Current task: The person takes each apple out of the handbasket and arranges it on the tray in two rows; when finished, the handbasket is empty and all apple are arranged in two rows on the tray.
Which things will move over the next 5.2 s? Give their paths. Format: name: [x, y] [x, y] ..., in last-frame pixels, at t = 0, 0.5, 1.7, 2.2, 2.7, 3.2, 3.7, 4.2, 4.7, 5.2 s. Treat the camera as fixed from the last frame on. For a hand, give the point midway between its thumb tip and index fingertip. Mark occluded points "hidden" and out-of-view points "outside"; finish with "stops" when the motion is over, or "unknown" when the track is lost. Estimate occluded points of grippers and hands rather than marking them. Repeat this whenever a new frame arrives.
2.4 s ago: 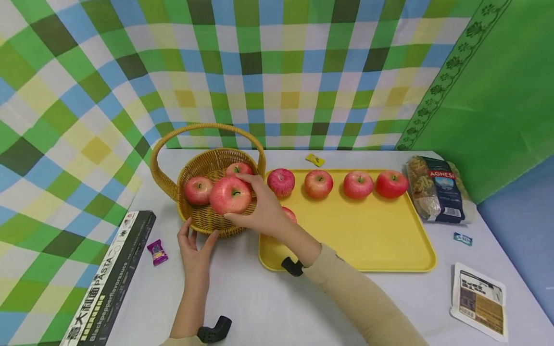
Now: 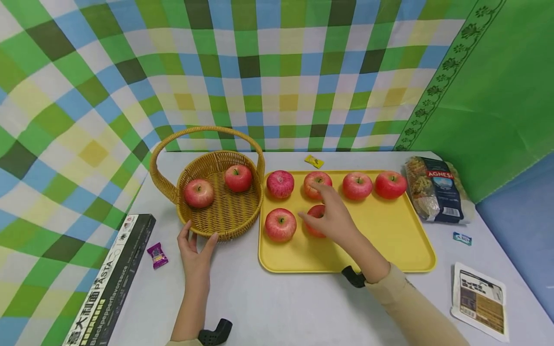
red apple: [198, 193] [198, 193] [198, 193] [197, 192] [196, 191] [197, 192] [201, 193] [229, 199] [289, 210] [357, 209]
right hand: [309, 199] [264, 196] [206, 197] [202, 191] [201, 191] [201, 192] [204, 193] [232, 196] [294, 209] [361, 209]

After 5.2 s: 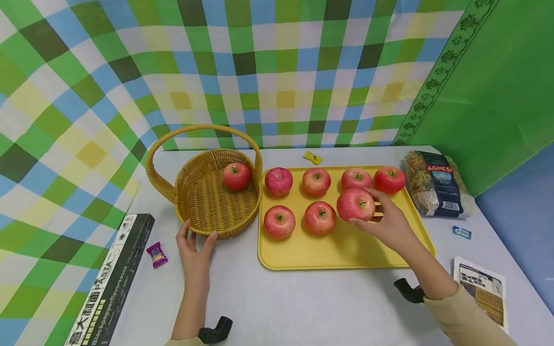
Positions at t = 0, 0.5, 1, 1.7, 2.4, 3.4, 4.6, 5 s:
red apple: [356, 206] [367, 218] stops
right hand: [360, 205] [373, 217] [371, 216] [386, 202] [326, 184] [236, 178] [234, 173] [231, 175]

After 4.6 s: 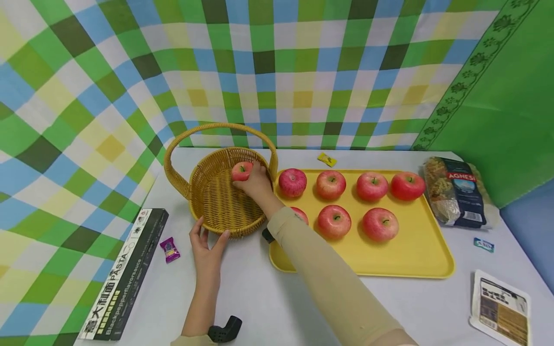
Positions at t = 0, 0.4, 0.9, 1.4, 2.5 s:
red apple: [242, 173] [241, 174] [234, 179] [276, 185] [427, 221]
right hand: [247, 172] [245, 174] [239, 177] [282, 183] [439, 219]

